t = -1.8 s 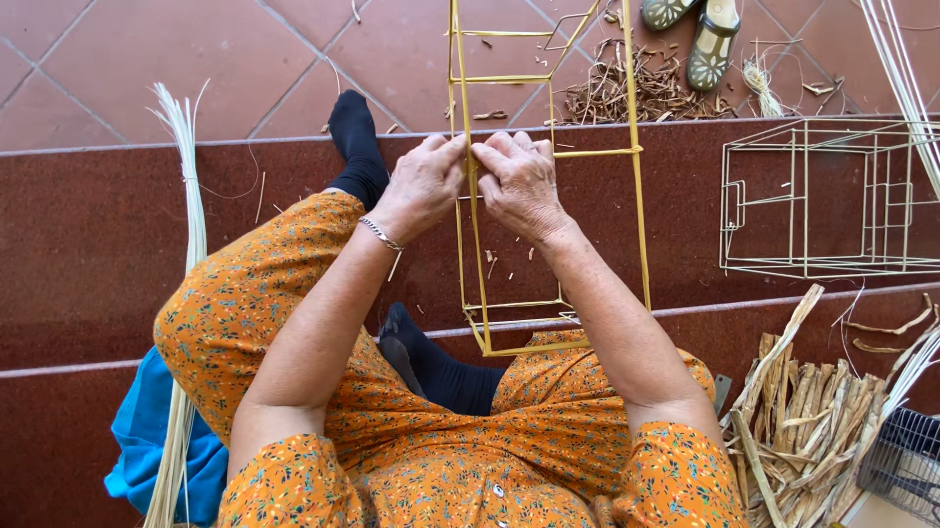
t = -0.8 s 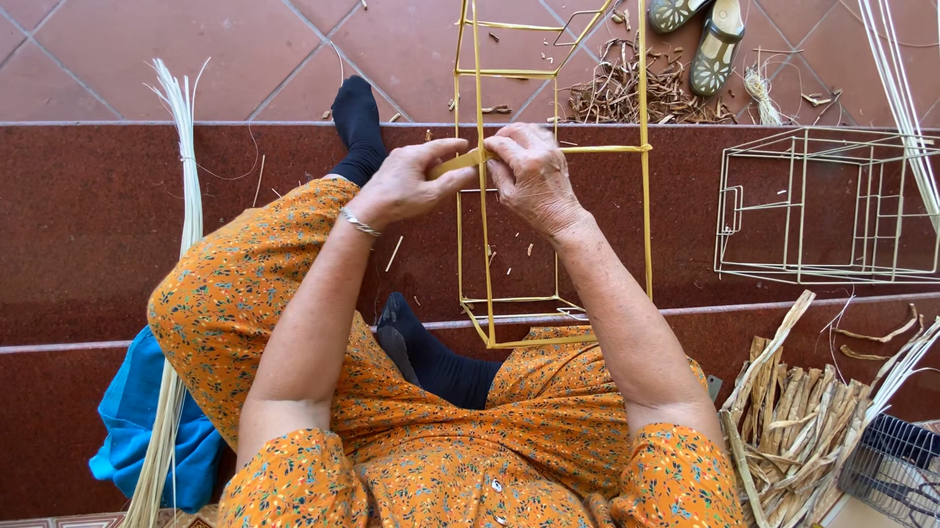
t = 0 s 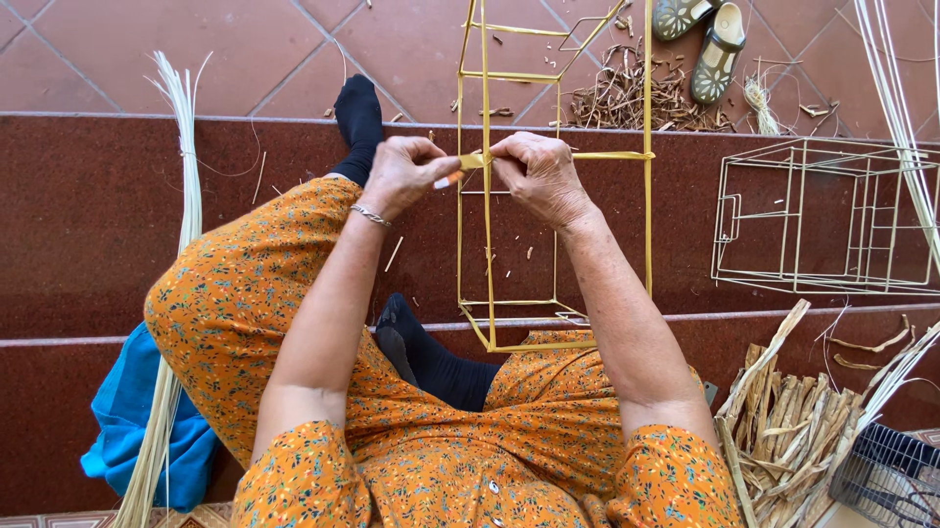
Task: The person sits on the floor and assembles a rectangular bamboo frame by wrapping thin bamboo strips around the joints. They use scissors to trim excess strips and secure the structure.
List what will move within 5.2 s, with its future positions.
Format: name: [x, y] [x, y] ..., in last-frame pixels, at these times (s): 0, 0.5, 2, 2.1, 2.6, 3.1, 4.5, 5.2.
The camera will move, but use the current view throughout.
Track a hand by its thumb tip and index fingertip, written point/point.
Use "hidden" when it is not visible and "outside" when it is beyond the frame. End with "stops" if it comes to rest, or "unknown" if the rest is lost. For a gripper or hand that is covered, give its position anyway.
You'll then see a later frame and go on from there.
yellow tape-wrapped wire frame: [555, 161] [542, 160] [541, 145] [540, 146] [541, 142] [532, 141] [522, 123] [566, 138]
roll of yellow tape: [452, 169] [491, 145] [404, 102] [404, 102] [368, 93] [365, 94] [554, 68] [558, 105]
left hand: [459, 163]/[448, 168] [459, 138]/[464, 150] [439, 97]/[410, 78] [441, 102]/[408, 80] [440, 107]/[439, 99] [436, 113]/[432, 100] [531, 55]/[530, 64] [606, 95]/[576, 80]
right hand: [494, 158]/[492, 153] [588, 105]/[593, 120] [640, 166]/[643, 171] [641, 166]/[644, 171] [623, 168]/[643, 159] [630, 153]/[632, 168] [589, 85]/[579, 91] [648, 151]/[641, 157]

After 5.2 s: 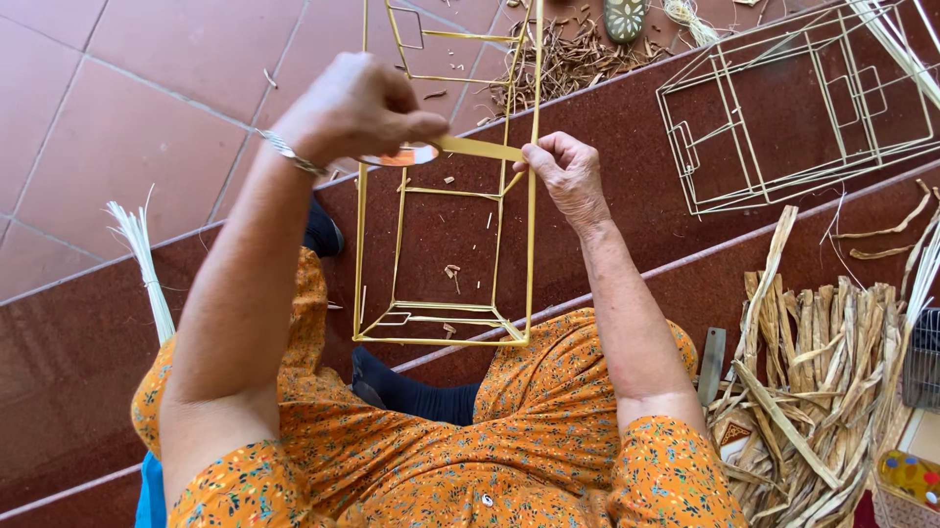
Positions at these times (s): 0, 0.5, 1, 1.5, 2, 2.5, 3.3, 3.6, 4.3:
yellow tape-wrapped wire frame: [448, 164] [436, 170] [444, 161] [465, 156] [502, 166] [490, 153] [510, 151] [499, 148] [487, 141]
roll of yellow tape: [399, 150] [317, 167] [292, 144] [302, 131] [348, 159] [405, 162] [402, 180] stops
black-handled scissors: hidden hidden hidden hidden [670, 437] [672, 382] [604, 366] [411, 288] [356, 222]
left hand: [436, 125]/[409, 120] [369, 156]/[322, 134] [372, 148]/[367, 141] [382, 145]/[380, 138] [439, 152]/[427, 145] [406, 139]/[404, 110] [430, 147]/[418, 143] [423, 151]/[418, 146] [424, 161]/[418, 159]
right hand: [527, 147]/[526, 154] [522, 152]/[521, 157] [513, 161]/[524, 149] [539, 103]/[542, 118] [725, 245]/[724, 236] [647, 417]/[665, 409] [708, 398]/[623, 330] [535, 261]/[493, 261] [459, 203]/[448, 216]

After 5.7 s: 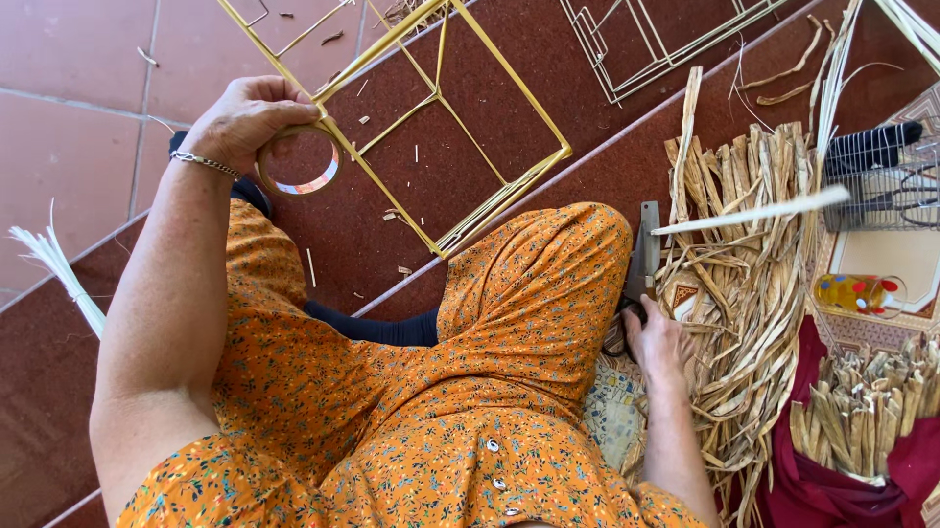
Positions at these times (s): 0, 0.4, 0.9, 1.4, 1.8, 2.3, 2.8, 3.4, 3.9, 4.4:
yellow tape-wrapped wire frame: [404, 95] [405, 88] [372, 86] [251, 99] [209, 87] [192, 93] [192, 101] [188, 97] outside outside
roll of yellow tape: [298, 157] [295, 156] [252, 159] [35, 174] [200, 226] [183, 226] [150, 212] [134, 198] [172, 104] [203, 95]
black-handled scissors: [632, 290] [630, 312] stops
left hand: [316, 111]/[310, 110] [316, 113]/[311, 113] [265, 114]/[262, 116] outside [198, 166]/[196, 169] [157, 170]/[156, 181] [96, 153]/[89, 162] [64, 137]/[59, 147] [138, 49]/[137, 55] [189, 47]/[187, 50]
right hand: [627, 319]/[641, 306] [586, 183]/[580, 175] [514, 159]/[516, 151] [382, 178]/[383, 180] [282, 201]/[293, 210] [311, 209]/[319, 203] [373, 204]/[388, 199] [399, 160]/[382, 158] outside outside

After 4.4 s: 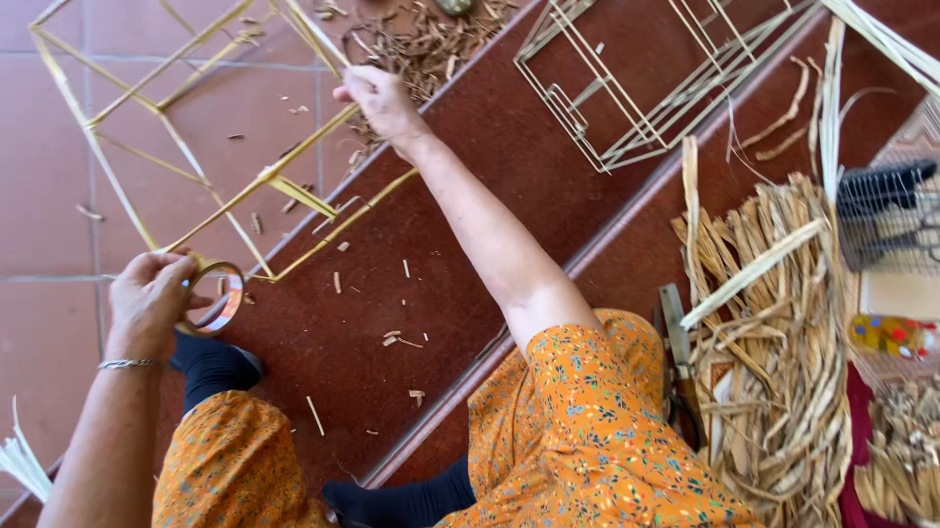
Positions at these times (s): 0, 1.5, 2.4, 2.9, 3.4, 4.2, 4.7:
yellow tape-wrapped wire frame: [220, 125] [250, 337] stops
roll of yellow tape: [209, 299] [400, 289] [416, 298] [413, 356] outside [285, 461] [235, 431]
bare cream wire frame: [646, 73] [555, 104] [573, 92] [582, 193] [346, 372] [442, 351] [352, 334]
left hand: [189, 261]/[188, 263] [402, 259]/[405, 261] [425, 263]/[425, 267] [385, 327]/[385, 332] outside [110, 453]/[163, 469] [177, 373]/[184, 373]
right hand: [337, 74]/[330, 74] [594, 114]/[596, 108] [659, 55]/[652, 63] [742, 92]/[726, 104] [458, 267]/[443, 253] [462, 275]/[446, 270] [434, 275]/[426, 269]

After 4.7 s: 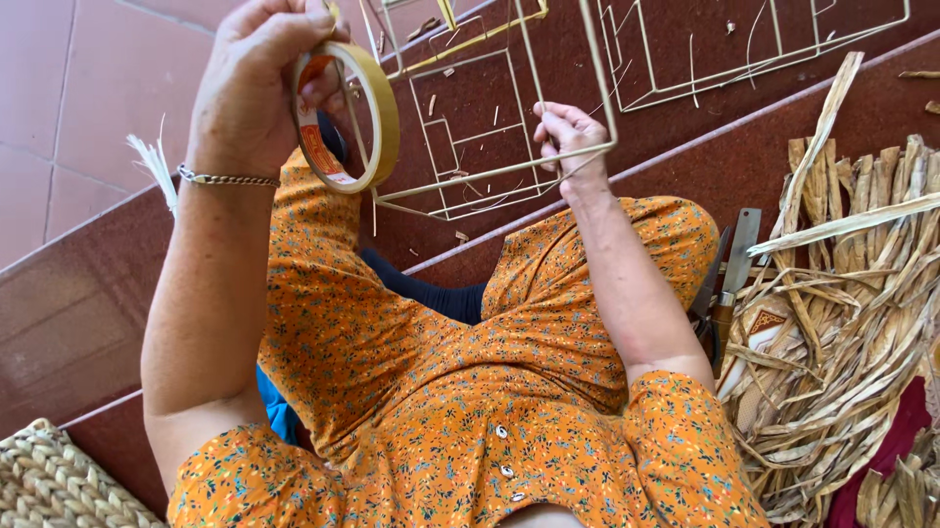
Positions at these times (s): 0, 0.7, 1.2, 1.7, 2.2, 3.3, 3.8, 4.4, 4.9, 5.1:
roll of yellow tape: [345, 117] [323, 183] [477, 278] [482, 277] [472, 215] [434, 226] [363, 194] [355, 209] [348, 222] [380, 221]
bare cream wire frame: [470, 95] [478, 76] [429, 119] [429, 119] [456, 83] [460, 67] [423, 80] [444, 83] [456, 82] [447, 69]
left hand: [317, 17]/[322, 23] [289, 152]/[286, 151] [472, 279]/[472, 265] [488, 300]/[491, 251] [493, 217]/[495, 201] [438, 228]/[435, 216] [398, 182]/[363, 192] [409, 188]/[402, 191] [456, 204]/[450, 195] [495, 207]/[475, 210]
right hand: [546, 112]/[539, 105] [634, 123]/[633, 111] [500, 278]/[502, 255] [566, 215]/[563, 217] [609, 120]/[610, 123] [617, 121]/[636, 115] [607, 121]/[627, 118] [587, 144]/[583, 135] [604, 104]/[611, 109] [631, 85]/[685, 50]

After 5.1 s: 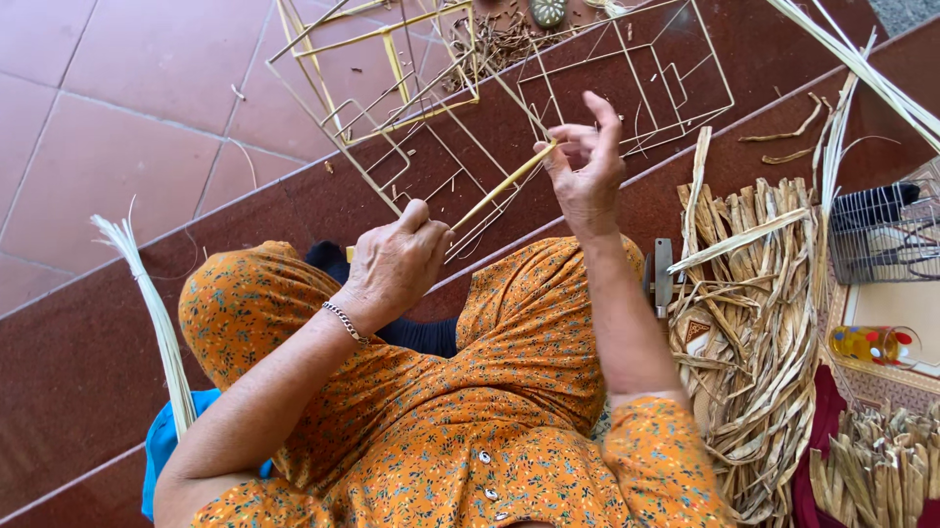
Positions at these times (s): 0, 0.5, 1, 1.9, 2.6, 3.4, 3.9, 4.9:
roll of yellow tape: [354, 254] [385, 263] [408, 259] [406, 267] [487, 276] [470, 229] [375, 222] hidden
bare cream wire frame: [411, 117] [421, 123] [410, 121] [411, 124] [438, 142] [459, 127] [457, 134] [426, 138]
left hand: [451, 237]/[435, 242] [478, 253]/[460, 257] [501, 254]/[481, 246] [503, 264]/[475, 261] [478, 326]/[478, 297] [483, 259]/[471, 247] [363, 218]/[364, 224] [344, 201]/[343, 190]
right hand: [546, 143]/[580, 118] [539, 163]/[533, 174] [503, 192]/[490, 201] [536, 160]/[517, 165] [530, 191]/[514, 211] [557, 215]/[552, 219] [565, 216]/[567, 221] [579, 195]/[580, 202]

